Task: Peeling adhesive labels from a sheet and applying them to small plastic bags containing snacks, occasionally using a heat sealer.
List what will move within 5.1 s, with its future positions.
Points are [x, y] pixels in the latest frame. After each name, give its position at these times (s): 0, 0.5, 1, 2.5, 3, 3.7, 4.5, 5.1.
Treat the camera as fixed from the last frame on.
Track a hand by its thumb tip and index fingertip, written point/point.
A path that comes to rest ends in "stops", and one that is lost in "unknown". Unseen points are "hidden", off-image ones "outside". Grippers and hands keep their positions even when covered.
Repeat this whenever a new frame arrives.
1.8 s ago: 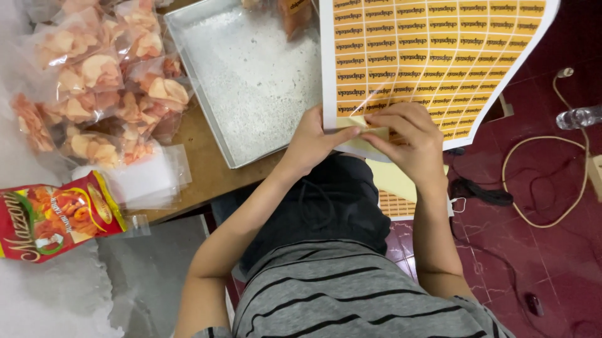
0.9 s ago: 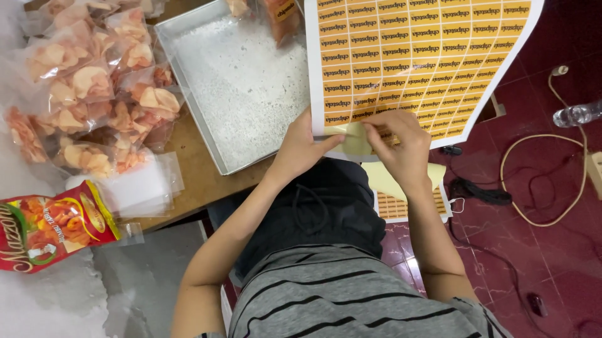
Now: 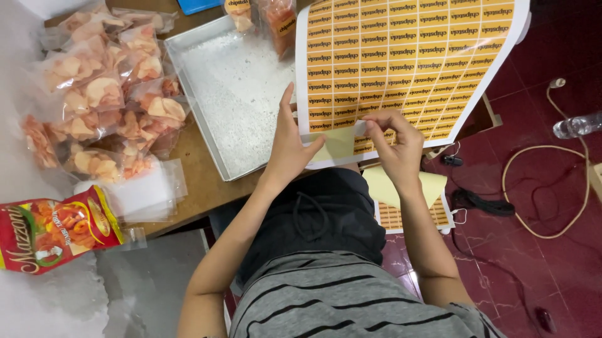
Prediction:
large sheet of orange labels: [403, 73] [396, 61] stops
small orange label sticker: [361, 127] [335, 133] [268, 143] [120, 166] [120, 152] [127, 147] [249, 100] [266, 120]
small clear bag of chips: [94, 163] [94, 163] [94, 163] [94, 163] [94, 163] [94, 166] [211, 122] [242, 128]
left hand: [324, 136]/[290, 79] [305, 134]/[265, 88] [265, 139]/[239, 106] [136, 165]/[70, 151] [149, 153]/[110, 139] [101, 182]/[54, 158] [181, 128]/[191, 112] [223, 121]/[214, 103]
right hand: [369, 120]/[364, 118] [340, 126]/[335, 124] [268, 138]/[268, 135] [132, 173]/[123, 166] [138, 169]/[126, 151] [149, 168]/[134, 146] [251, 112]/[254, 102] [271, 117]/[271, 110]

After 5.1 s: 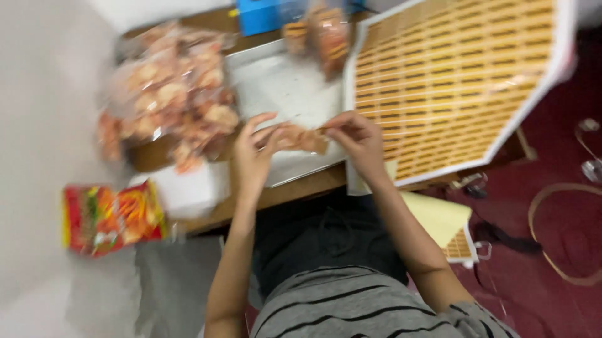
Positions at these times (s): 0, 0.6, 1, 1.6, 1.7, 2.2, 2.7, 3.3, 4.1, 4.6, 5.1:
small orange label sticker: [322, 132] [417, 151] [429, 156] [388, 151] [377, 151] [352, 164] [315, 171] [316, 157] [320, 130] [334, 123] [327, 120]
small clear bag of chips: [296, 139] [408, 149] [425, 160] [369, 153] [353, 149] [319, 157] [288, 169] [293, 158] [292, 167] [294, 161] [289, 167]
left hand: [281, 131]/[275, 114] [413, 137]/[410, 124] [435, 148]/[429, 123] [378, 178]/[347, 123] [366, 174]/[322, 121] [337, 178]/[321, 146] [312, 188]/[288, 155] [310, 178]/[285, 146] [320, 191]/[307, 162] [324, 187]/[306, 151] [314, 183]/[303, 156]
right hand: [327, 130]/[328, 124] [415, 157]/[419, 150] [428, 163]/[432, 156] [388, 153]/[393, 145] [380, 152]/[385, 144] [355, 161]/[359, 157] [320, 168]/[320, 158] [318, 158]/[319, 136] [308, 157]/[344, 106] [316, 149]/[359, 103] [304, 154]/[364, 103]

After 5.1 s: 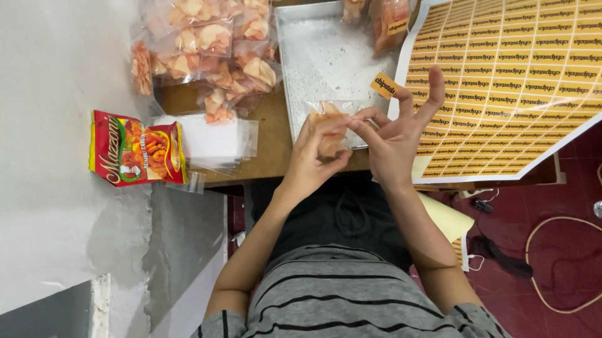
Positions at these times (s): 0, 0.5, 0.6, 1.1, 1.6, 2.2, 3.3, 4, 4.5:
small orange label sticker: [385, 85] [393, 80] [397, 78] [385, 93] [349, 127] [368, 117] [340, 131] [338, 138] [342, 148]
small clear bag of chips: [330, 129] [330, 127] [329, 125] [328, 128] [330, 131] [328, 127] [335, 130] [336, 134] [340, 144]
left hand: [348, 152]/[348, 120] [348, 151]/[342, 111] [351, 149]/[336, 106] [350, 152]/[333, 107] [344, 151]/[335, 111] [340, 147]/[337, 115] [348, 150]/[341, 107] [348, 154]/[344, 117] [351, 162]/[345, 132]
right hand: [347, 118]/[433, 73] [349, 112]/[444, 72] [356, 111]/[449, 74] [357, 124]/[432, 88] [353, 132]/[387, 92] [369, 121]/[399, 92] [346, 132]/[362, 101] [345, 139]/[361, 98] [346, 148]/[364, 97]

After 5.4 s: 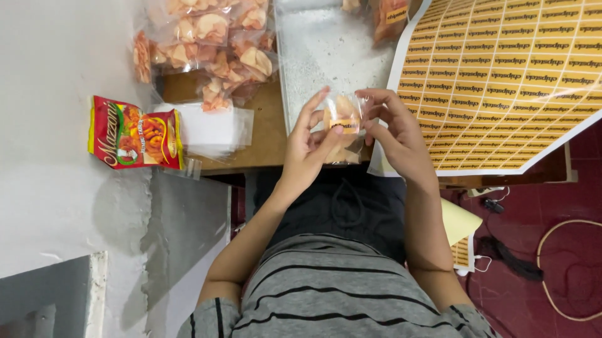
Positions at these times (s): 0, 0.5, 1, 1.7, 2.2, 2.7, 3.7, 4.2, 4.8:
small orange label sticker: [344, 126] [350, 119] [371, 55] [359, 56] [358, 62] [355, 65] [346, 70] stops
small clear bag of chips: [343, 125] [348, 119] [374, 57] [357, 54] [357, 61] [354, 62] [347, 65] stops
left hand: [338, 126]/[322, 87] [346, 119]/[345, 95] [374, 64]/[376, 29] [365, 61]/[358, 31] [363, 68]/[363, 40] [359, 70]/[356, 42] [356, 76]/[347, 54] [356, 74]/[344, 61] [351, 70]/[344, 61]
right hand: [368, 120]/[359, 92] [360, 119]/[368, 87] [376, 55]/[395, 23] [363, 64]/[373, 29] [365, 68]/[368, 40] [363, 65]/[364, 39] [352, 70]/[353, 41] stops

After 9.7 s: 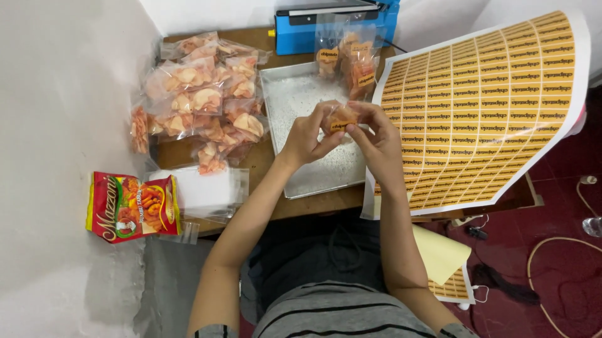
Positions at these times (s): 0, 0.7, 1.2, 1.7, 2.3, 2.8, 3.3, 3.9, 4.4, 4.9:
large sheet of orange labels: [472, 115] [472, 115] [472, 115] [472, 115] [472, 115] [472, 115] [472, 115] [472, 115] [472, 115] [448, 150]
small orange label sticker: [341, 125] [344, 72] [334, 58] [335, 45] [338, 43] [330, 54] [321, 67] [321, 67] hidden hidden
small clear bag of chips: [339, 120] [339, 75] [330, 66] [331, 60] [333, 64] [327, 60] [330, 68] [330, 68] [330, 68] hidden
left hand: [345, 133]/[336, 115] [340, 85]/[337, 64] [332, 75]/[325, 50] [337, 68]/[324, 49] [338, 75]/[324, 43] [309, 106]/[275, 70] [230, 164]/[215, 141] [254, 181]/[250, 159] [356, 179]/[356, 153] [394, 181]/[379, 138]
right hand: [345, 124]/[347, 104] [358, 58]/[351, 52] [347, 42]/[335, 40] [337, 37]/[327, 29] [343, 46]/[334, 39] [326, 75]/[321, 68] [299, 145]/[283, 139] [280, 177]/[266, 167] [405, 176]/[401, 159] [415, 174]/[415, 160]

